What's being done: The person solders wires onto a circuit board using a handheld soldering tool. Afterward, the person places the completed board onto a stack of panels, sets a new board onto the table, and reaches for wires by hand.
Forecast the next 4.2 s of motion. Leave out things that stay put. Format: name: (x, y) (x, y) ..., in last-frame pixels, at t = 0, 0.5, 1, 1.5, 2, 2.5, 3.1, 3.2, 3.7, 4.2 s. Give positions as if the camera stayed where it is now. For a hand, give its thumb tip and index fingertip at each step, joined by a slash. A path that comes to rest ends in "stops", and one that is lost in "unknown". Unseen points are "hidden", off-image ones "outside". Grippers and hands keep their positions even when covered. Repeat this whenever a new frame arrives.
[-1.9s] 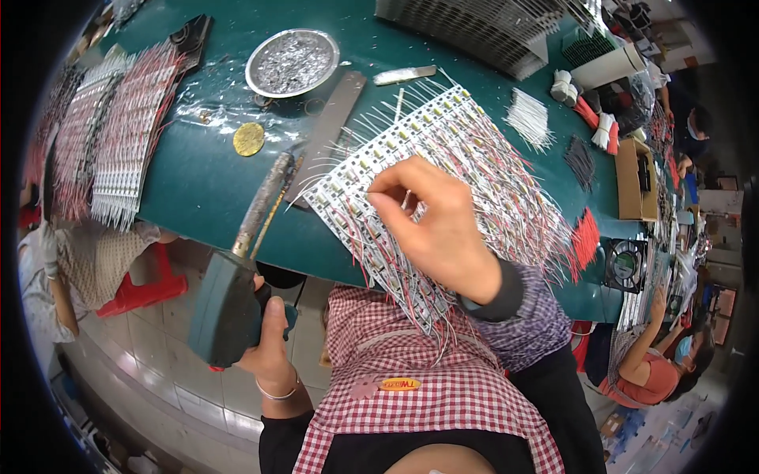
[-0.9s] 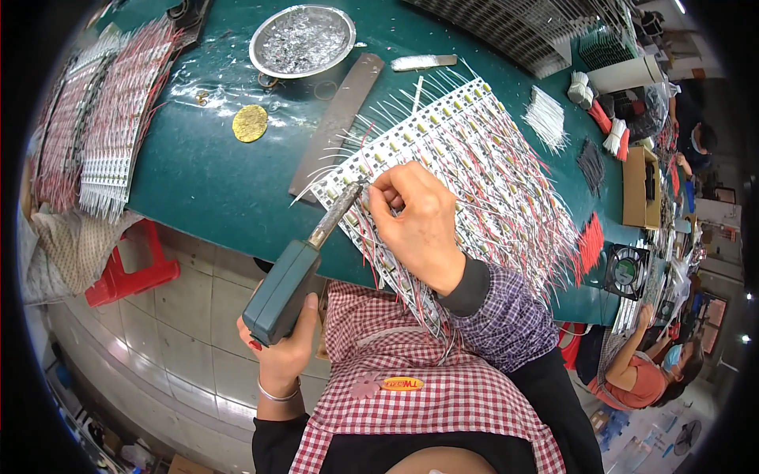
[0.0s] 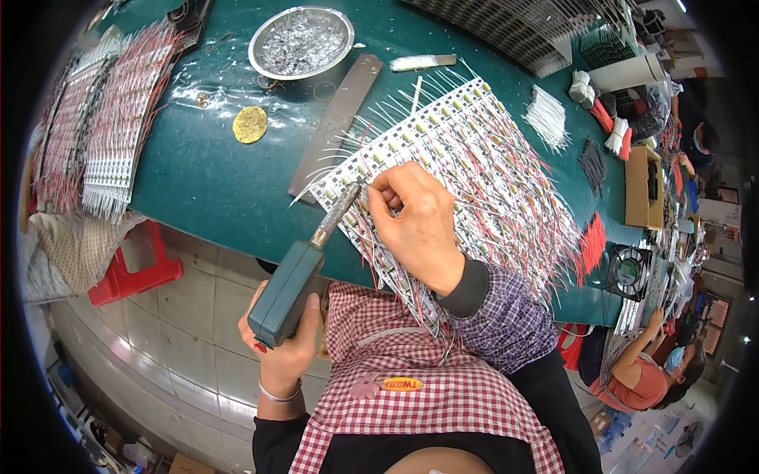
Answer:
teal soldering gun: (293, 280) (261, 296) (234, 303) (233, 366) (226, 387) (235, 401) (212, 369) (216, 340) (210, 316) (235, 346)
large circuit board with red and white wires: (441, 199) (441, 199) (440, 199) (440, 183) (376, 92) (136, 33) (110, 38) (122, 30) stops
left hand: (310, 301)/(299, 288) (291, 307)/(270, 286) (274, 312)/(247, 294) (273, 361)/(241, 352) (251, 374)/(228, 375) (249, 385)/(244, 388) (223, 354)/(227, 354) (227, 321)/(228, 323) (249, 305)/(232, 289) (280, 336)/(257, 319)
right hand: (376, 192)/(382, 193) (376, 190)/(382, 191) (524, 147)/(531, 130) (509, 134)/(517, 129) outside outside (146, 2)/(150, 10) (175, 10)/(182, 21) (527, 204)/(527, 179) (452, 327)/(471, 279)

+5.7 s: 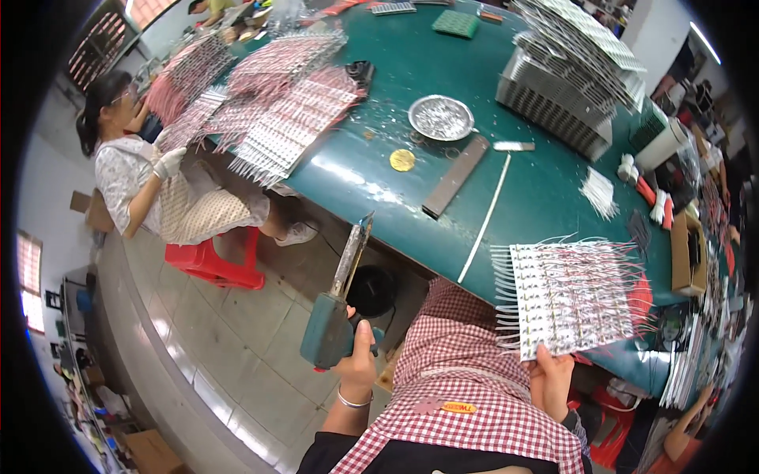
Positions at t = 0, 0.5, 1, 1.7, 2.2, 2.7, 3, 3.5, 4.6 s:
teal soldering gun: (331, 320) (253, 366) (265, 343) (362, 263) (449, 283) (403, 243) (376, 237) (373, 238) (387, 244)
circuit board with red and white wires: (572, 296) (315, 107) (307, 115) stops
white circuit board with one row of white wires: hidden hidden hidden (574, 26) (577, 24) (591, 216) (545, 255) (530, 243) (533, 244)
long thin white stick: (486, 217) (486, 217) (486, 217) (486, 217) (486, 217) (461, 204) (461, 202) (457, 192) (452, 193)
left hand: (361, 323)/(347, 308) (277, 353)/(261, 348) (289, 332)/(275, 329) (399, 274)/(390, 266) (456, 289)/(441, 278) (409, 254)/(399, 246) (386, 247)/(371, 243) (389, 247)/(373, 242) (398, 254)/(384, 247)
right hand: (540, 346)/(541, 331) (320, 158)/(317, 158) (306, 153)/(309, 163) (610, 75)/(613, 60) (635, 69)/(631, 47) (633, 286)/(641, 266) (579, 315)/(582, 293) (573, 339)/(588, 325) (547, 307)/(548, 278)

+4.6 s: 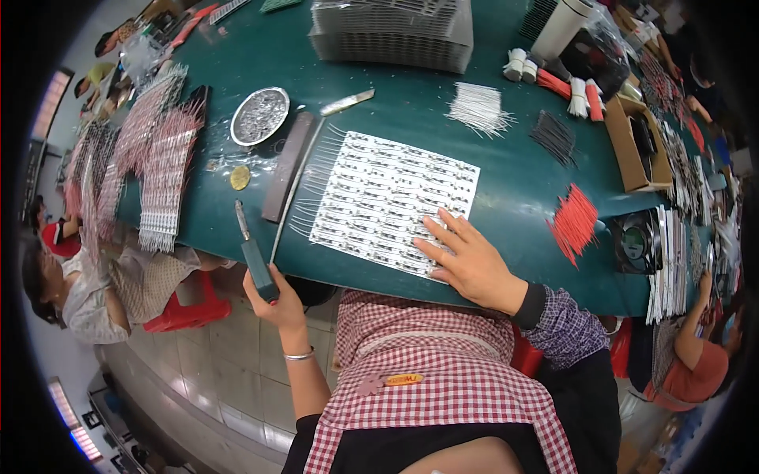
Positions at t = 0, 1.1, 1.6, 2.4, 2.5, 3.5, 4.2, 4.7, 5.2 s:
teal soldering gun: (256, 263) (245, 260) (243, 274) (248, 236) (247, 236) (230, 241) (217, 252) (235, 254) (226, 259)
long thin white stick: (294, 187) (308, 183) (312, 187) (312, 169) (311, 170) (315, 168) (309, 179) stops
left hand: (271, 266)/(255, 266) (263, 258)/(255, 256) (269, 268)/(261, 266) (285, 241)/(266, 231) (284, 239)/(264, 230) (257, 234)/(249, 229) (248, 246)/(233, 238) (265, 251)/(255, 245) (261, 254)/(235, 244)

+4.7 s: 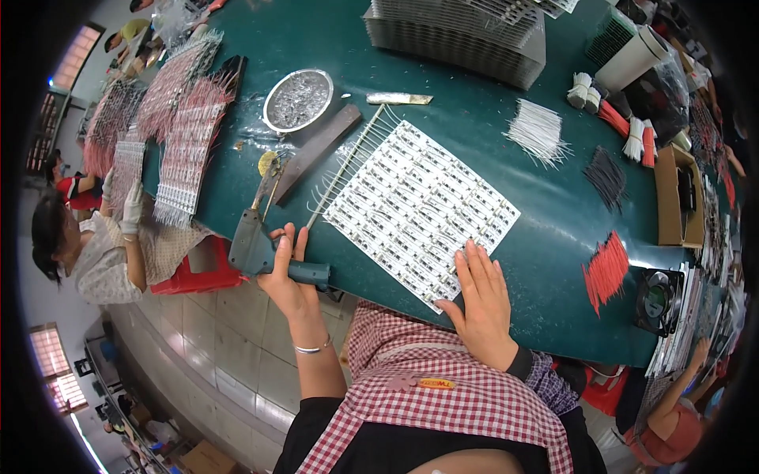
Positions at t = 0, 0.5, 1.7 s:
left hand: (284, 239)/(274, 230) (278, 246)/(253, 230) (292, 254)/(262, 226)
right hand: (442, 302)/(461, 254) (445, 299)/(464, 252) (553, 161)/(552, 154)

